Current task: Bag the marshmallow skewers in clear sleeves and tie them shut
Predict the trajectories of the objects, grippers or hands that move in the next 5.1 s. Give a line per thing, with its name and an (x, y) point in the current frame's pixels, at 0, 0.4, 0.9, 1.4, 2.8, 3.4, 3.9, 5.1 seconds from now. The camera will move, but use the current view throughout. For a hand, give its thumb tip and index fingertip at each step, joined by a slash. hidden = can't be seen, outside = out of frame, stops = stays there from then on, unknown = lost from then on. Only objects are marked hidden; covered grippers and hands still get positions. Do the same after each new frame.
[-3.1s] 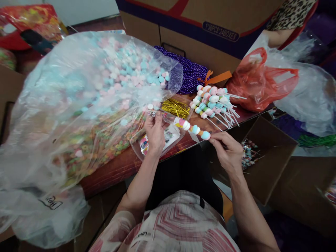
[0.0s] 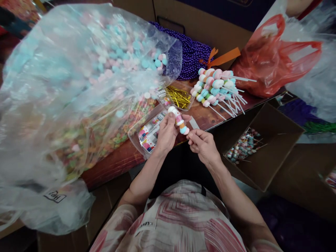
clear printed sleeve: (167, 102) (167, 99) (164, 103) (165, 105) (161, 113) (165, 114) stops
pastel marshmallow skewer: (180, 121) (178, 120) (176, 121) (178, 120) (173, 123) (173, 122) (171, 122) (169, 119)
left hand: (173, 109)/(181, 116) (181, 113)/(182, 115) (166, 108)/(179, 113) (182, 116)/(188, 121) (170, 110)/(172, 114) (168, 109)/(174, 116) (166, 109)/(173, 117) (168, 112)/(175, 115)
right hand: (187, 132)/(188, 138) (187, 133)/(185, 138) (183, 133)/(184, 141) (186, 129)/(186, 137) (180, 134)/(183, 134) (182, 128)/(185, 138) (179, 129)/(182, 139) (176, 129)/(176, 135)

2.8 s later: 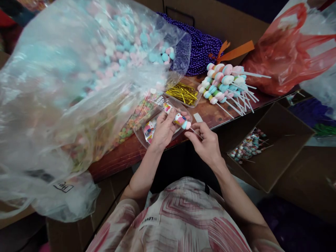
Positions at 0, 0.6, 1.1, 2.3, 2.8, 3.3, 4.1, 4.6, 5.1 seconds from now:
pastel marshmallow skewer: (180, 120) (181, 119) (178, 119) (176, 116) (175, 115) (174, 115) (174, 112) (175, 108) (174, 107)
left hand: (178, 106)/(179, 111) (176, 105)/(180, 112) (173, 105)/(180, 113) (176, 108)/(182, 112) (174, 108)/(182, 110) (173, 106)/(180, 111) (181, 111)/(184, 114) (189, 116)/(189, 116) (185, 113)/(184, 114)
right hand: (187, 131)/(189, 132) (190, 125)/(191, 135) (186, 126)/(188, 136) (183, 126)/(182, 132) (184, 127)/(181, 122) (182, 128)/(179, 124) (185, 124)/(185, 122) (185, 119)/(192, 123) (184, 120)/(188, 128)

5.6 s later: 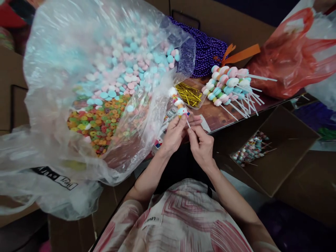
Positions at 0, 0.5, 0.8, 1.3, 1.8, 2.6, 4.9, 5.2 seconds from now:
clear printed sleeve: (178, 102) (177, 103) (181, 99) (180, 98) (184, 105) (178, 108) (203, 111) (208, 113)
pastel marshmallow skewer: (178, 104) (177, 104) (181, 101) (181, 100) (184, 105) (178, 108) (203, 111) (208, 113)
gold twist tie: hidden hidden hidden hidden (190, 120) (186, 125) (192, 129) (196, 131)
left hand: (189, 113)/(192, 117) (188, 113)/(188, 118) (192, 119)/(191, 118) (189, 117)/(188, 122) (191, 125)/(184, 136) (188, 117)/(191, 119) (197, 125)/(193, 128) (199, 128)/(197, 128)
right hand: (190, 131)/(186, 135) (189, 128)/(186, 134) (191, 126)/(190, 137) (190, 130)/(187, 136) (193, 129)/(192, 139) (188, 131)/(187, 138) (196, 127)/(198, 131) (199, 128)/(197, 127)

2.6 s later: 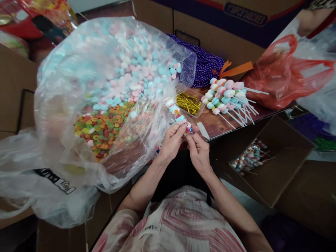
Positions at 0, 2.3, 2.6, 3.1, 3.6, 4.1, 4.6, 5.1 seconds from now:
clear printed sleeve: (178, 115) (202, 119) (206, 120) (202, 116) (216, 155) (237, 139) hidden hidden
pastel marshmallow skewer: (178, 115) (202, 119) (206, 120) (202, 116) (216, 154) (237, 140) hidden hidden
gold twist tie: (186, 132) (192, 135) (195, 137) (200, 140) (224, 136) hidden hidden hidden
large clear bag of marshmallows: (114, 89) (114, 89) (114, 89) (114, 89) (114, 89) (114, 89) (114, 89) (111, 77)
left hand: (188, 124)/(191, 126) (197, 131)/(192, 134) (199, 135)/(196, 135) (202, 134)/(196, 135) (212, 136)/(214, 147) (240, 157)/(239, 161) (161, 135)/(165, 131) (121, 86)/(110, 72)
right hand: (188, 137)/(186, 144) (196, 134)/(198, 137) (198, 134)/(196, 134) (201, 138)/(194, 137) (225, 142)/(222, 144) (233, 164)/(228, 165) (218, 154)/(216, 146) (181, 140)/(176, 135)

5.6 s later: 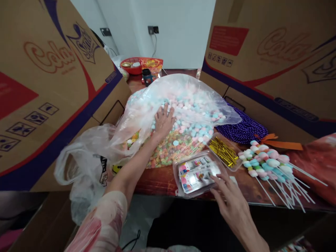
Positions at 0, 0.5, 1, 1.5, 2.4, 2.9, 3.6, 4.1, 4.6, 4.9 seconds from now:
clear tray of printed sleeves: (200, 174) (199, 173) (199, 173) (197, 174) (190, 156) (182, 142) (187, 141) (180, 143) stops
clear printed sleeve: hidden hidden hidden hidden hidden hidden hidden (219, 168) (222, 175) (220, 179)
left hand: (174, 119)/(173, 109) (170, 117)/(172, 112) (186, 126)/(188, 117) (190, 127)/(189, 116) (190, 132)/(188, 118) (180, 130)/(179, 129) (186, 135)/(187, 137) (224, 170)/(219, 168) (227, 177)/(220, 174) (226, 175)/(220, 176)
right hand: (214, 187)/(211, 175) (193, 125)/(196, 116) (201, 114)/(202, 108) (210, 183)/(206, 171) (203, 169)/(196, 168) (196, 147)/(190, 147) (196, 158)/(193, 152) (223, 175)/(222, 176) (233, 185)/(232, 196) (238, 185)/(237, 200)

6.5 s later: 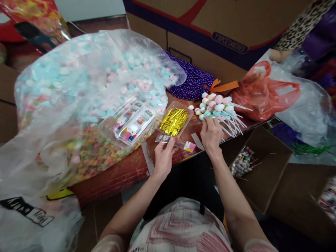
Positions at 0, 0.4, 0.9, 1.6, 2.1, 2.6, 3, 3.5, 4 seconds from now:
clear printed sleeve: (176, 143) (174, 139) (172, 126) hidden hidden hidden hidden hidden hidden
pastel marshmallow skewer: (200, 114) (202, 119) (203, 126) (204, 128) (204, 135) (206, 149) (202, 152) (200, 150) (196, 151)
pastel marshmallow skewer: hidden hidden (205, 119) (205, 119) (203, 118) (192, 119) stops
left hand: (175, 138)/(174, 138) (173, 134)/(171, 136) (165, 120)/(164, 124) (196, 115)/(197, 110) (197, 117)/(198, 110) (194, 141)/(192, 143) (190, 143)/(190, 147) (191, 143)/(192, 147) (189, 143)/(194, 143)
right hand: (205, 120)/(201, 118) (212, 130)/(207, 130) (214, 139)/(208, 139) (213, 140)/(208, 140) (213, 146)/(208, 146) (219, 163)/(214, 163) (216, 164)/(210, 165) (213, 163)/(210, 166) (206, 161)/(202, 164)

